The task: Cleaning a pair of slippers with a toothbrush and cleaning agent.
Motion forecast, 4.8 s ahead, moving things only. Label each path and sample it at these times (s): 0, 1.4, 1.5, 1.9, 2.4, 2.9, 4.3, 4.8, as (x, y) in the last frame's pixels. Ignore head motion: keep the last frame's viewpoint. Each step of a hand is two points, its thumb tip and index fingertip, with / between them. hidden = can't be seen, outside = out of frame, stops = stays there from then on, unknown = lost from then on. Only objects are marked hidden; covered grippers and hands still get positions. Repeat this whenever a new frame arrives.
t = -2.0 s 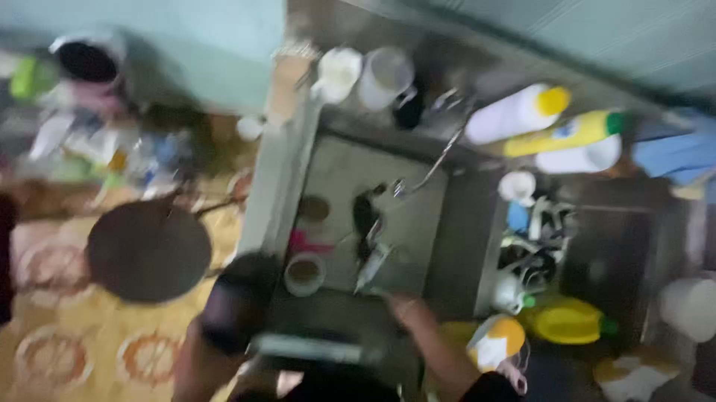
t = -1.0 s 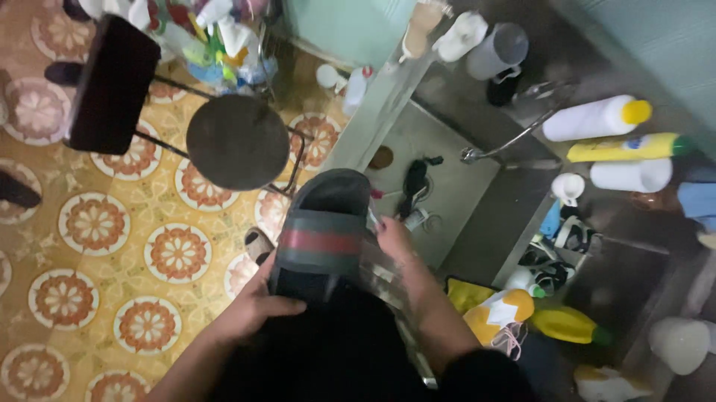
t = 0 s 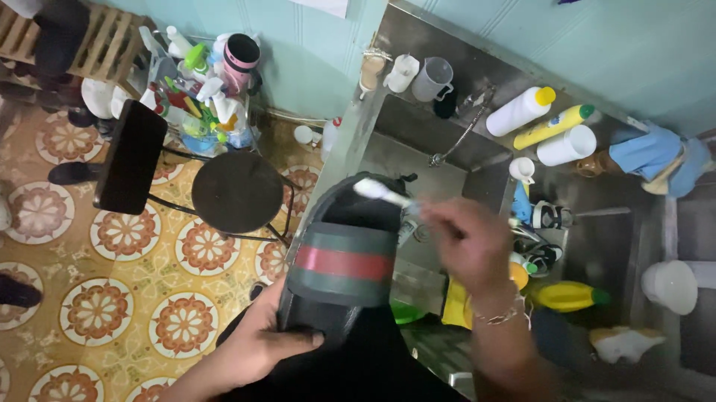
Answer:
black slide slipper with green and red strap: (339, 274) (366, 264) (369, 262) (374, 264) (370, 272) (383, 256) (368, 252) (305, 256)
white and blue toothbrush: (405, 202) (449, 203) (433, 220) (419, 239) (447, 209) (440, 195) (427, 190) (448, 90)
left hand: (320, 342)/(325, 275) (336, 316)/(343, 247) (339, 316)/(340, 251) (339, 326)/(350, 252) (342, 327)/(347, 255) (364, 314)/(363, 262) (360, 316)/(346, 246) (306, 308)/(284, 265)
right hand: (423, 214)/(427, 211) (462, 200)/(469, 192) (447, 215)/(451, 211) (435, 235)/(440, 225) (459, 206)/(466, 208) (454, 190)/(459, 191) (446, 185)/(451, 183) (453, 96)/(455, 91)

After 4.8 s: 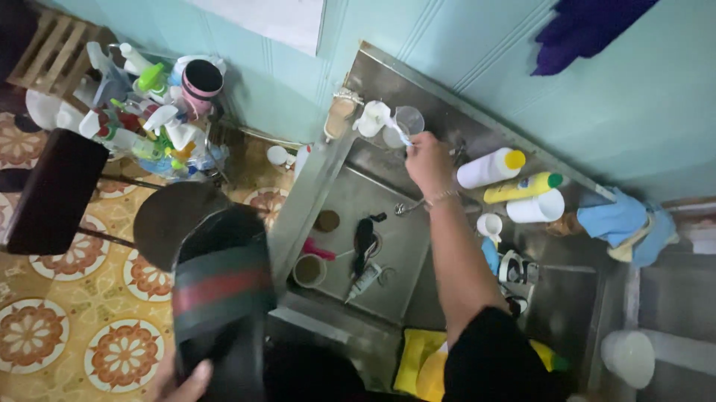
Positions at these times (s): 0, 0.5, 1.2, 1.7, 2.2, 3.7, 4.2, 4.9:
black slide slipper with green and red strap: (224, 313) (229, 288) (238, 248) (212, 278) (180, 281) (163, 289) (155, 296) (178, 307)
white and blue toothbrush: (404, 137) (403, 150) (401, 173) (265, 294) (198, 354) (266, 344) (231, 366) (241, 347)
right hand: (409, 144)/(411, 139) (379, 108)/(383, 106) (406, 205)/(399, 191) (270, 311)/(276, 299) (224, 371)/(226, 356) (275, 365)/(280, 357) (251, 385)/(249, 376) (267, 375)/(266, 362)

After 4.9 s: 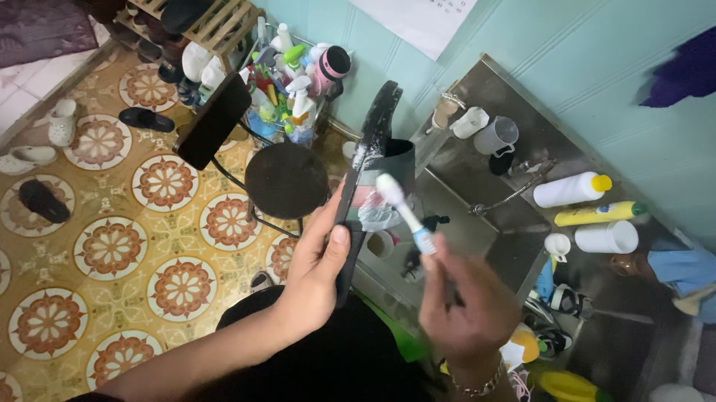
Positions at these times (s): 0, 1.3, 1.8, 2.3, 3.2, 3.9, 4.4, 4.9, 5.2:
black slide slipper with green and red strap: (369, 192) (381, 198) (379, 196) (356, 158) (355, 160) (368, 165) (377, 169) (376, 181) (378, 183)
white and blue toothbrush: (416, 229) (429, 225) (422, 245) (429, 256) (327, 302) (353, 295) (358, 280) (370, 306) (361, 311)
left hand: (344, 230)/(348, 186) (356, 239)/(354, 189) (353, 233)/(351, 182) (323, 200)/(327, 142) (324, 214)/(320, 149) (331, 226)/(333, 157) (337, 234)/(341, 166) (337, 242)/(343, 173) (336, 243)/(345, 176)
right hand: (428, 257)/(439, 240) (444, 249)/(452, 235) (449, 264)/(456, 258) (438, 247)/(448, 235) (347, 286)/(365, 265) (372, 276)/(392, 260) (381, 265)/(404, 250) (385, 277)/(410, 265) (383, 286)/(407, 276)

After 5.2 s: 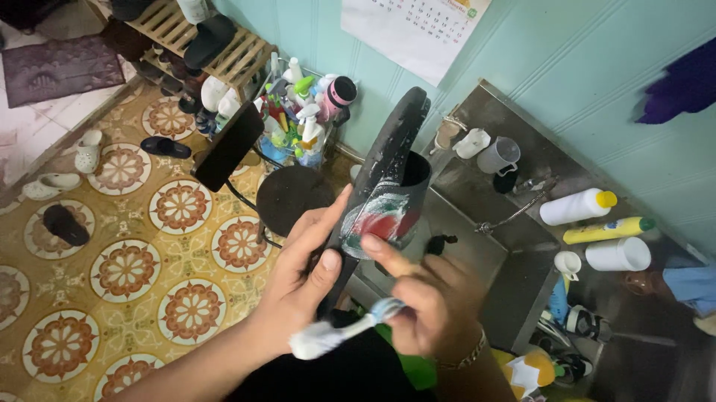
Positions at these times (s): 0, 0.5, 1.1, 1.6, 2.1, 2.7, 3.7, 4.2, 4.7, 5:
black slide slipper with green and red strap: (380, 201) (381, 204) (375, 208) (375, 212) (359, 224) (344, 235) (389, 235) (393, 219) (376, 222) (376, 227)
white and blue toothbrush: (364, 324) (374, 302) (378, 297) (344, 313) (493, 270) (416, 281) (478, 252) (423, 254) (417, 258) (425, 257)
left hand: (340, 257)/(349, 195) (340, 259)/(350, 200) (335, 260)/(347, 206) (332, 258)/(346, 208) (305, 234)/(344, 231) (313, 252)/(333, 249) (353, 227)/(376, 233) (349, 229)/(376, 214) (332, 243)/(360, 220) (332, 248)/(357, 224)
right hand: (385, 299)/(409, 290) (393, 283)/(416, 281) (398, 275)/(415, 279) (371, 291)/(399, 292) (470, 282)/(474, 275) (420, 289)/(419, 293) (478, 268)/(479, 262) (433, 272)/(444, 263) (421, 284)/(433, 271) (422, 284)/(438, 271)

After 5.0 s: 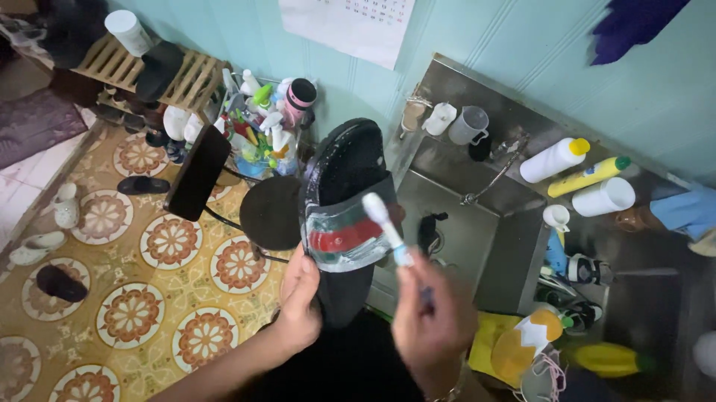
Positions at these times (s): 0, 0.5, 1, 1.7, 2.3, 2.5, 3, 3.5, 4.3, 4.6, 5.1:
black slide slipper with green and red strap: (347, 226) (344, 226) (346, 230) (333, 222) (338, 238) (339, 236) (342, 245) (336, 256) (345, 272) (341, 268) (332, 259)
white and blue toothbrush: (398, 246) (391, 248) (367, 261) (382, 257) (406, 253) (386, 263) (415, 234) (439, 227) (442, 209) (437, 217) (410, 249)
left hand: (305, 257)/(329, 226) (305, 258)/(330, 228) (304, 262)/(329, 233) (294, 258)/(320, 236) (284, 242)/(356, 243) (283, 244)/(356, 246) (286, 251)/(343, 249) (289, 250)/(357, 267) (300, 260)/(367, 291) (297, 257)/(363, 284) (302, 260)/(355, 279)
right hand: (401, 273)/(412, 257) (394, 275)/(405, 261) (385, 278)/(397, 269) (393, 282)/(404, 266) (417, 275)/(425, 261) (413, 278)/(422, 264) (426, 259)/(436, 244) (452, 252)/(459, 237) (448, 232)/(461, 222) (445, 244)/(455, 236) (422, 265)/(428, 260)

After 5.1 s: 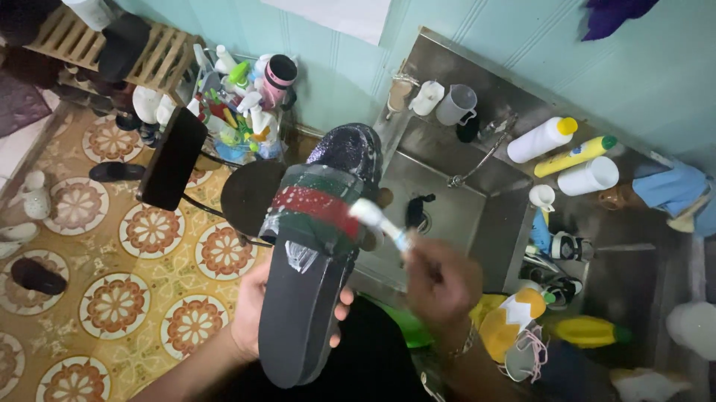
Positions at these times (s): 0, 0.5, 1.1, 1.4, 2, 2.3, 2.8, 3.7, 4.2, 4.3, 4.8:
black slide slipper with green and red strap: (315, 248) (321, 254) (322, 259) (325, 262) (319, 258) (320, 260) (324, 255) (330, 233) (362, 230) (366, 231) (386, 223)
white and blue toothbrush: (395, 234) (366, 261) (373, 265) (368, 266) (367, 279) (406, 258) (402, 242) (415, 239) (413, 245) stops
left hand: (285, 251)/(340, 266) (293, 257)/(345, 275) (294, 256)/(347, 278) (296, 257)/(350, 279) (294, 258)/(347, 279) (294, 255)/(349, 277) (297, 256)/(347, 276) (296, 235)/(352, 250) (343, 231)/(369, 237) (359, 241)/(371, 242) (392, 261)/(389, 240)
right hand: (408, 250)/(413, 245) (395, 263)/(400, 255) (405, 262)/(405, 253) (399, 265)/(402, 251) (388, 286)/(391, 274) (422, 256)/(421, 247) (417, 254)/(422, 254) (426, 253)/(428, 249) (374, 258)/(374, 256) (361, 253)/(360, 249) (418, 257)/(414, 249)

